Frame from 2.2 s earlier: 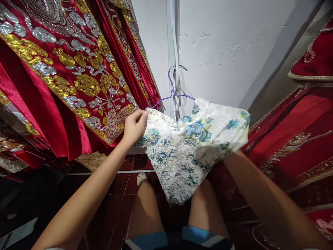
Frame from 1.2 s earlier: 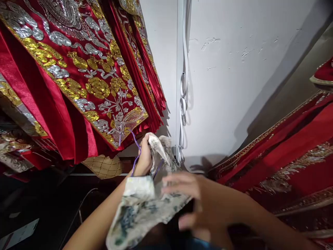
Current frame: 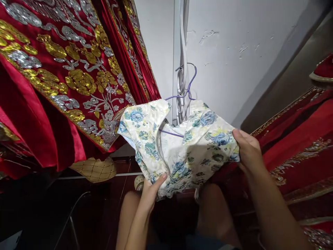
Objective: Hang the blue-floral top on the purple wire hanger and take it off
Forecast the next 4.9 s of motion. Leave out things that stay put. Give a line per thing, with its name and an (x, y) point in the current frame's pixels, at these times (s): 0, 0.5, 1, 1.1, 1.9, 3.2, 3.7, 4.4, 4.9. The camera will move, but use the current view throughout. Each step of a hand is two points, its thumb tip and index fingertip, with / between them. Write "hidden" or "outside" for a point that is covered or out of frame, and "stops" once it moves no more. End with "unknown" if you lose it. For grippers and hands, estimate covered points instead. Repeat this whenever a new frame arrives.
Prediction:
blue-floral white top: (176, 149) (176, 150) (177, 151) (183, 148) (191, 154) (189, 138) (205, 140) (192, 221) (193, 193)
left hand: (166, 174)/(158, 162) (185, 185)/(178, 173) (174, 192)/(161, 185) (186, 196)/(183, 188) (192, 204)/(198, 208) (142, 129)/(147, 133) (167, 159)/(167, 160) (183, 169)/(185, 174) (181, 188)/(179, 196)
right hand: (232, 129)/(226, 129) (191, 180)/(189, 183) (195, 191)/(198, 202) (194, 196)/(199, 209) (204, 109)/(203, 119) (190, 161)/(192, 168) (211, 170)/(213, 179) (187, 188)/(179, 196) (192, 169)/(193, 177)

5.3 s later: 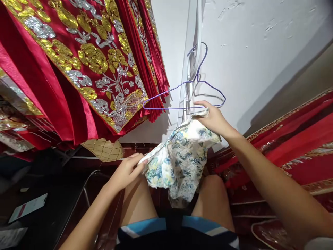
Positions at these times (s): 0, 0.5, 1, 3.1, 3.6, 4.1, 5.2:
blue-floral white top: (181, 158) (186, 145) (190, 149) (131, 157) (167, 141) (182, 135) (185, 133)
purple wire hanger: (197, 82) (197, 82) (206, 83) hidden hidden (196, 81) (196, 81)
left hand: (147, 161)/(142, 168) (146, 134)/(151, 127) (171, 104)/(175, 94) unknown
right hand: (195, 117)/(193, 108) (218, 118)/(221, 123) (216, 137)/(211, 133) (211, 238)/(182, 174) (210, 200)/(193, 179) (196, 166)/(193, 163) (192, 168)/(195, 179)

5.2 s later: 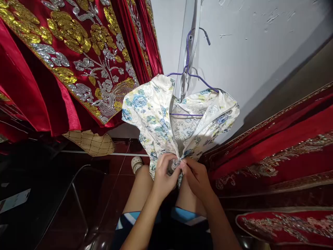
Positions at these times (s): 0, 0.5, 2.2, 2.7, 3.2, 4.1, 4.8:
blue-floral white top: (177, 128) (185, 126) (183, 134) (198, 177) (188, 175) (174, 141) (185, 144)
left hand: (177, 164)/(176, 162) (185, 170)/(183, 175) (143, 132)/(145, 130) (208, 166)/(215, 163) (167, 192)/(162, 182) (148, 116)/(145, 122) (154, 96)/(155, 94)
right hand: (182, 164)/(185, 175) (206, 91)/(209, 104) (196, 157)/(197, 165) unknown

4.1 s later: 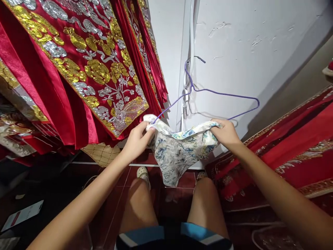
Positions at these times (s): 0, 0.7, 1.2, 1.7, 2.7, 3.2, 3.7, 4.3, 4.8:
blue-floral white top: (180, 149) (190, 153) (192, 140) (192, 142) (130, 187) (179, 139) (182, 140) (182, 140) (187, 137)
purple wire hanger: (193, 92) (186, 92) (186, 90) (186, 91) (156, 133) (194, 77) (195, 91) stops
left hand: (155, 128)/(153, 133) (160, 110)/(161, 109) (153, 106)/(148, 98) (149, 108)/(152, 108) (186, 125)/(192, 133) (155, 145)/(155, 139) (173, 163)/(168, 154) (177, 174)/(171, 168) (192, 180)/(194, 185)
right hand: (211, 129)/(210, 132) (231, 119)/(228, 110) (233, 104)/(229, 117) (250, 115)/(238, 112) (206, 149)/(201, 157) (238, 103)/(233, 110) (202, 164)/(196, 168) (190, 173)/(188, 188) (197, 172)/(194, 183)

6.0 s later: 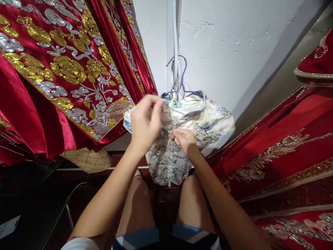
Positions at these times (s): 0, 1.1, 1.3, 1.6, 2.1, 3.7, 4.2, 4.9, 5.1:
blue-floral white top: (177, 135) (178, 187) (187, 195) (186, 206) (190, 199) (180, 150) (193, 147) (133, 206) (105, 180)
purple wire hanger: (182, 91) (182, 91) (182, 91) (182, 91) (182, 91) (181, 90) (181, 90) (106, 131) (109, 98)
left hand: (161, 101)/(162, 107) (178, 170)/(183, 177) (201, 195)/(206, 192) (182, 189)/(192, 193) (160, 194)/(155, 195) (149, 107)/(146, 114) (152, 108)/(150, 113) (149, 79)/(158, 105) (172, 72)/(179, 100)

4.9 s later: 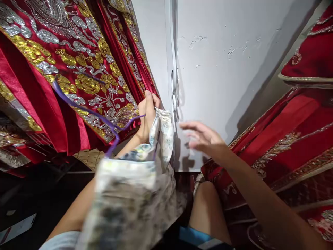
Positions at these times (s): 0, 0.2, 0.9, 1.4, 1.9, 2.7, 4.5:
blue-floral white top: (138, 194) (114, 172) (167, 147) (168, 132) (169, 140) (177, 137) (169, 127)
purple wire hanger: (116, 132) (118, 104) (163, 85) (172, 77) (173, 96) stops
left hand: (150, 88)/(159, 109) (170, 81)/(178, 104) unknown
right hand: (186, 144)/(180, 128) (196, 119)/(189, 118) (219, 102)/(214, 104) (225, 102)/(221, 104) (184, 153)/(184, 150) unknown

